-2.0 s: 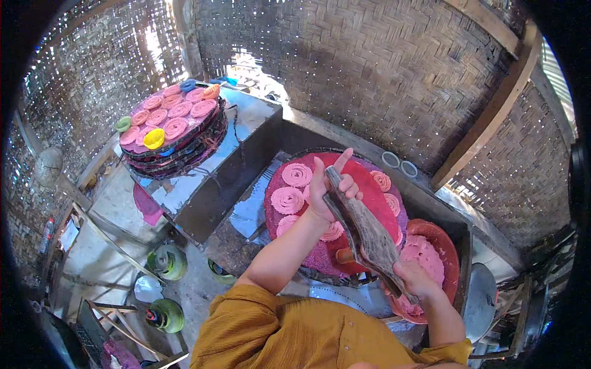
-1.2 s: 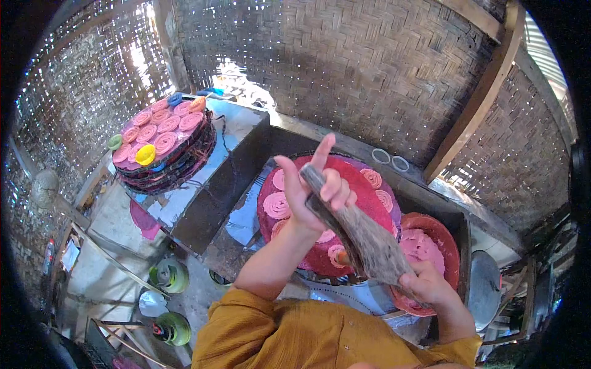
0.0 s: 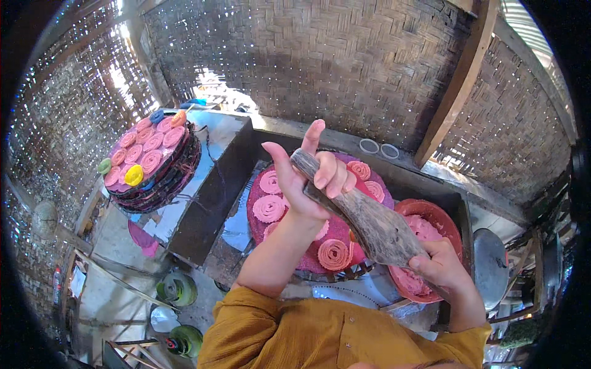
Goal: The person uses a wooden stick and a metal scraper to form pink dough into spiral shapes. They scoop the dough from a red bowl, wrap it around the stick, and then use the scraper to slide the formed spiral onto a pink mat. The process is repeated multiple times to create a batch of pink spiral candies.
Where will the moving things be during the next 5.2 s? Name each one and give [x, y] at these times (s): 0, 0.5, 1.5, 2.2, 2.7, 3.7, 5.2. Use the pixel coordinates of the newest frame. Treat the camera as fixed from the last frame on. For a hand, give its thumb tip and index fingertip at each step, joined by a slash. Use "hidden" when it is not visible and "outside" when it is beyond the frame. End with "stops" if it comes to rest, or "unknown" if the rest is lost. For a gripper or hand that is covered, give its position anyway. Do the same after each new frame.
wooden press handle with white plunger: [379, 229] [360, 221] [329, 229] [348, 229] [363, 227] [421, 224] [403, 261]
wooden press base with brass nozzle: [358, 237] [343, 233] [307, 238] [327, 237] [343, 235] [402, 243] [328, 242]
metal scraper: hidden hidden [450, 291] [450, 291] [450, 291] hidden [436, 293]
left hand: [262, 149]/[321, 118] [246, 141]/[299, 113] [278, 234]/[292, 226] [317, 280]/[319, 271] [328, 289]/[326, 269] [389, 250]/[390, 238] [349, 265]/[346, 230]
right hand: [411, 264]/[405, 255] [389, 259]/[386, 239] [362, 263]/[353, 252] [380, 267]/[369, 257] [391, 267]/[382, 262] [417, 251]/[418, 237] [432, 288]/[433, 289]

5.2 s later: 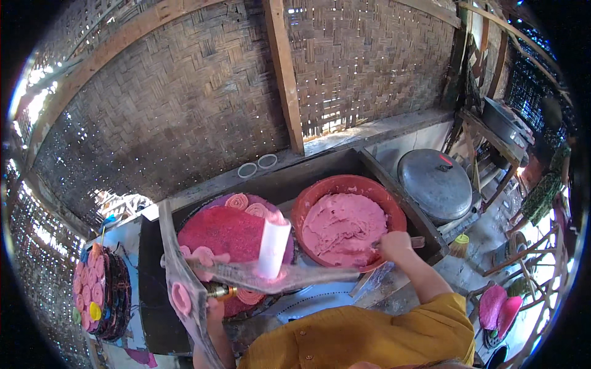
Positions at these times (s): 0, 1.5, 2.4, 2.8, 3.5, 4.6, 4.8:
wooden press handle with white plunger: [270, 274] [288, 276] [315, 220] [313, 218] [313, 215] [305, 230] [311, 244]
wooden press base with brass nozzle: [183, 297] [248, 263] [306, 237] [309, 236] [309, 239] [317, 221] [300, 218]
metal scraper: [392, 244] [390, 245] [382, 218] [367, 208] [381, 215] [361, 211] [359, 234]
left hand: [208, 306]/[198, 280] [251, 253]/[259, 247] [315, 242]/[310, 226] [319, 235]/[308, 218] [319, 238]/[310, 225] [315, 223]/[304, 208] [298, 218]/[293, 210]
right hand: [383, 245]/[386, 245] [387, 248]/[386, 252] [349, 241]/[344, 233] [384, 214]/[393, 202] [350, 237]/[347, 237] [353, 223]/[361, 213] [351, 242]/[357, 233]

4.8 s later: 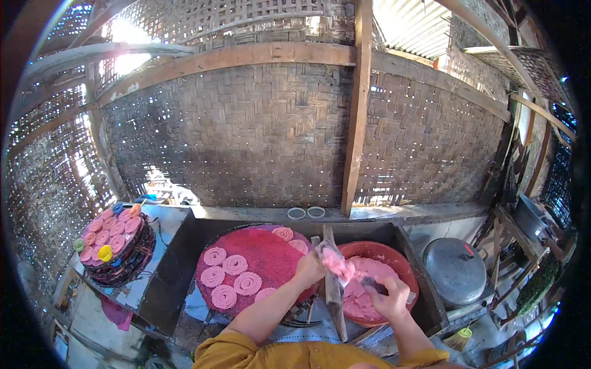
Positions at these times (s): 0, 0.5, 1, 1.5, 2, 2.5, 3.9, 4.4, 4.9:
wooden press handle with white plunger: [333, 286] [331, 288] [349, 266] [282, 285] [162, 317] [145, 328] [257, 258] [242, 258] [234, 267]
wooden press base with brass nozzle: [332, 262] [279, 246] [289, 282] [276, 298] [168, 321] [162, 317] [243, 277] [231, 274] [223, 282]
metal scraper: [377, 287] [392, 311] stops
round tray with pink mat: [257, 272] [257, 272] [257, 272] [257, 272] [259, 276] [268, 283] stops
left hand: [331, 261]/[329, 254] [310, 260]/[307, 236] [300, 299]/[300, 270] [293, 313]/[287, 291] [154, 300]/[170, 288] [148, 308]/[168, 286] [190, 229]/[213, 213] [174, 238]/[192, 213] [157, 246]/[177, 213]
right hand: [370, 288]/[377, 282] [375, 275]/[326, 282] [335, 296]/[348, 244] [297, 328]/[296, 286] [318, 244]/[320, 244] [328, 283]/[324, 285] [287, 275]/[283, 283] [286, 280]/[280, 280] [292, 300]/[282, 292]

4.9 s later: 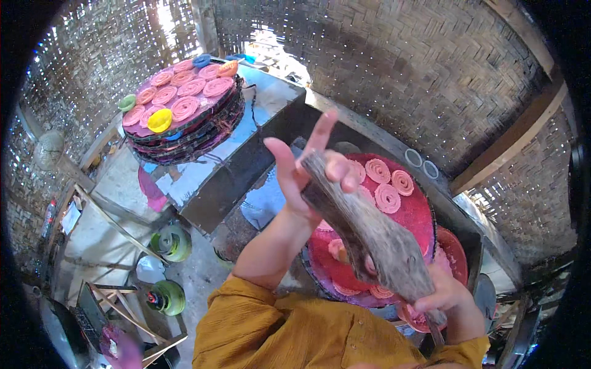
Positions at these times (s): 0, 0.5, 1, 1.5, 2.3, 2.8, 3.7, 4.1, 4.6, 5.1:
wooden press handle with white plunger: [388, 242] [391, 259] [394, 241] [403, 265] [410, 247] [418, 246] [412, 215] [418, 216] [420, 230] [426, 234]
wooden press base with brass nozzle: [358, 254] [363, 266] [371, 253] [379, 273] [390, 252] [398, 251] [394, 224] [400, 226] [402, 237] [408, 244]
left hand: [264, 143]/[332, 107] [253, 157]/[338, 117] [237, 123]/[319, 80] [310, 157]/[376, 156] [354, 247]/[354, 246] [336, 268]/[354, 246] [349, 124]/[386, 119] [347, 124]/[387, 115] [335, 115]/[390, 104] [334, 117]/[395, 105]
right hand: [414, 308]/[397, 278] [416, 323]/[407, 289] [416, 305]/[406, 264] [421, 323]/[408, 293] [422, 307]/[414, 274] [427, 308]/[418, 275] [423, 236]/[408, 249] [430, 244]/[420, 250] [431, 263]/[425, 266] [438, 271]/[430, 261]

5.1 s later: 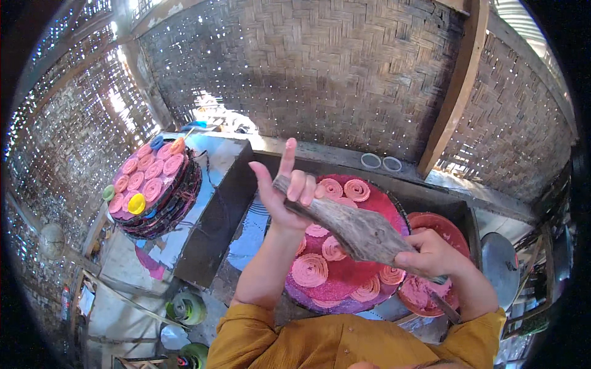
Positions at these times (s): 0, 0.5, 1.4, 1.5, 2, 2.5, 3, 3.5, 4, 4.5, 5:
wooden press handle with white plunger: [364, 232] [365, 212] [365, 184] [353, 192] [342, 192] [380, 195] [393, 201] [388, 211] [217, 269] [189, 290] [183, 289]
wooden press base with brass nozzle: [349, 246] [351, 225] [346, 194] [336, 200] [324, 203] [360, 206] [373, 211] [371, 218] [234, 273] [210, 282] [203, 285]
left hand: [249, 166]/[290, 136] [244, 143]/[283, 113] [314, 178]/[335, 186] [307, 185]/[328, 192] [295, 213]/[310, 222] [339, 240]/[340, 247] [346, 239]/[350, 248] [354, 257]/[349, 224] [233, 238]/[224, 229] [210, 266]/[200, 247] [202, 267]/[199, 250]
right hand: [397, 260]/[393, 253] [393, 244]/[388, 227] [394, 225]/[386, 215] [381, 231]/[374, 221] [368, 231]/[360, 218] [404, 238]/[393, 227] [414, 243]/[403, 234] [403, 253]/[395, 246] [359, 272]/[363, 265] [354, 269]/[360, 265] [340, 263]/[346, 255]

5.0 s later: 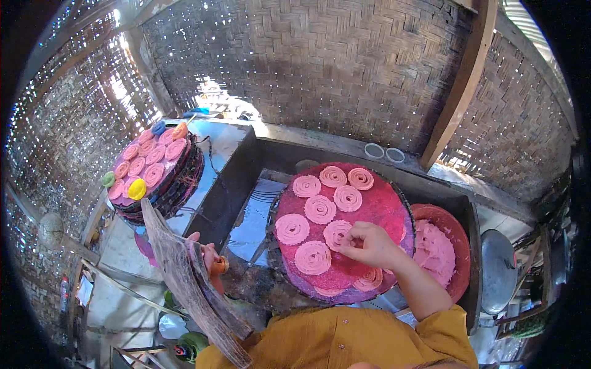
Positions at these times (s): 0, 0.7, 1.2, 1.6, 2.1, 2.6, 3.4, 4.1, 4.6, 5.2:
wooden press handle with white plunger: [183, 277] [187, 273] [187, 273] [188, 273] [198, 272] [373, 242] [450, 250] [281, 250] [197, 237] [422, 295]
wooden press base with brass nozzle: [203, 272] [210, 269] [210, 269] [212, 269] [217, 271] [377, 253] [350, 231] [193, 199] [289, 231] [392, 255]
metal scraper: [446, 301] [446, 301] [446, 301] [446, 301] [446, 301] [446, 301] [446, 301] [441, 277] [417, 271] [469, 288]
left hand: [203, 253]/[200, 236] [207, 254]/[204, 235] [204, 254]/[203, 234] [207, 252]/[205, 233] [216, 246]/[211, 235] [366, 250]/[358, 244] [362, 245]/[376, 207] [199, 232]/[200, 206] [135, 235]/[123, 216] [418, 265]/[416, 243]
right hand: [343, 251]/[348, 243] [358, 247]/[362, 243] [357, 241]/[359, 238] [366, 246]/[361, 243] [364, 242]/[361, 237] [383, 258]/[398, 236] [454, 288]/[469, 266] [441, 282]/[441, 280] [412, 279]/[413, 273] [470, 302]/[466, 293]

